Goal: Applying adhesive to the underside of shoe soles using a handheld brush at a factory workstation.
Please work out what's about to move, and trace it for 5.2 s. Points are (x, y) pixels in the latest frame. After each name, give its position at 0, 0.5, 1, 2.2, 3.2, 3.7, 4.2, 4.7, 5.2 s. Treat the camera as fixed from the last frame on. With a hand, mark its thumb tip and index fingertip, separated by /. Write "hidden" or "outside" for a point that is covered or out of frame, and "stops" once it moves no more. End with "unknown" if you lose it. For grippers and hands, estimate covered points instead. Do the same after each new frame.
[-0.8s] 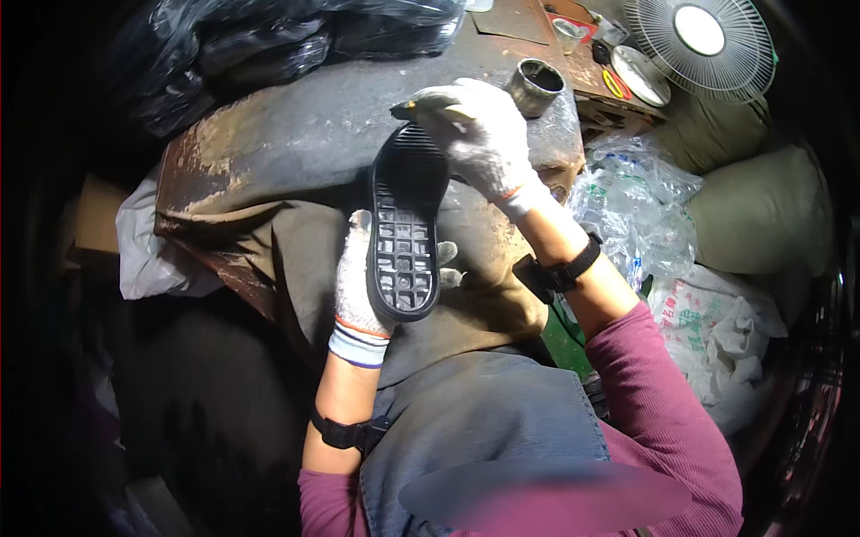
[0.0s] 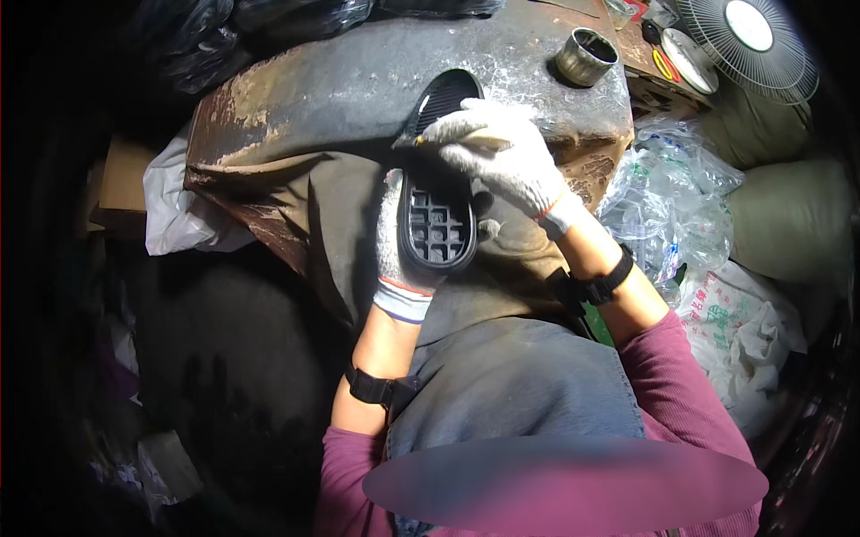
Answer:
black rubber shoe sole: (441, 175) (377, 149) hidden hidden hidden hidden hidden hidden hidden
adhesive brush with pale handle: (443, 138) (461, 253) (475, 139) (485, 47) (607, 61) stops
clear plastic bag of black soles: (172, 24) (172, 24) (172, 24) (172, 24) (172, 24) (172, 24) (172, 24) (190, 1) (185, 16)
left hand: (441, 192)/(464, 163) (312, 167)/(408, 135) (405, 201)/(408, 182) (258, 309)/(268, 278) (147, 27)/(145, 28) unknown
right hand: (444, 155)/(433, 138) (480, 263)/(468, 249) (462, 159)/(461, 141) (568, 96)/(572, 78) (507, 65)/(498, 40) (459, 87)/(460, 69) stops

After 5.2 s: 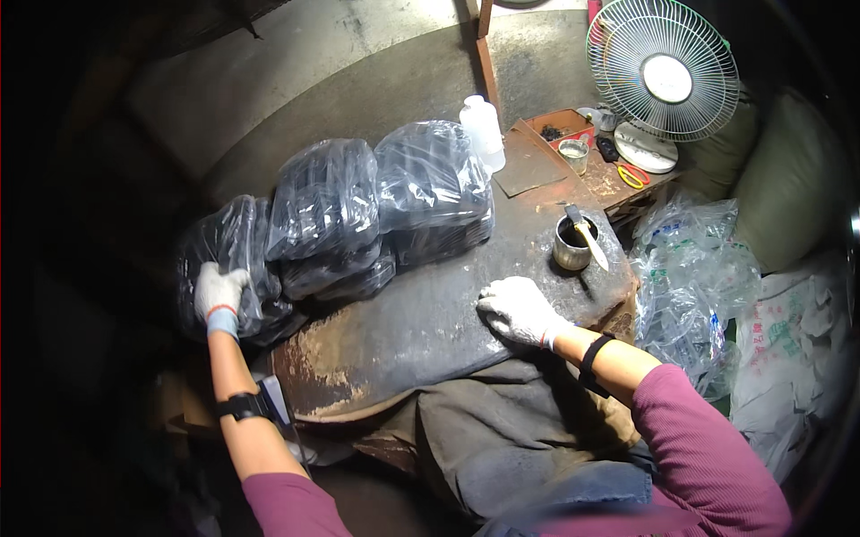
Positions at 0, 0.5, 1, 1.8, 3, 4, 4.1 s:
clear plastic bag of black soles: (223, 259) (378, 394) hidden hidden (496, 412) hidden hidden
left hand: (244, 278)/(219, 270) (429, 424)/(400, 404) (523, 363)/(509, 339) (553, 375)/(548, 369) (523, 421)/(527, 404) (497, 360)/(488, 339) (498, 353)/(490, 334)
right hand: (494, 319)/(487, 306) (479, 318)/(475, 304) (528, 299)/(521, 301) (523, 328)/(519, 326) (537, 357)/(531, 348) (531, 320)/(542, 313) (531, 320)/(541, 313)

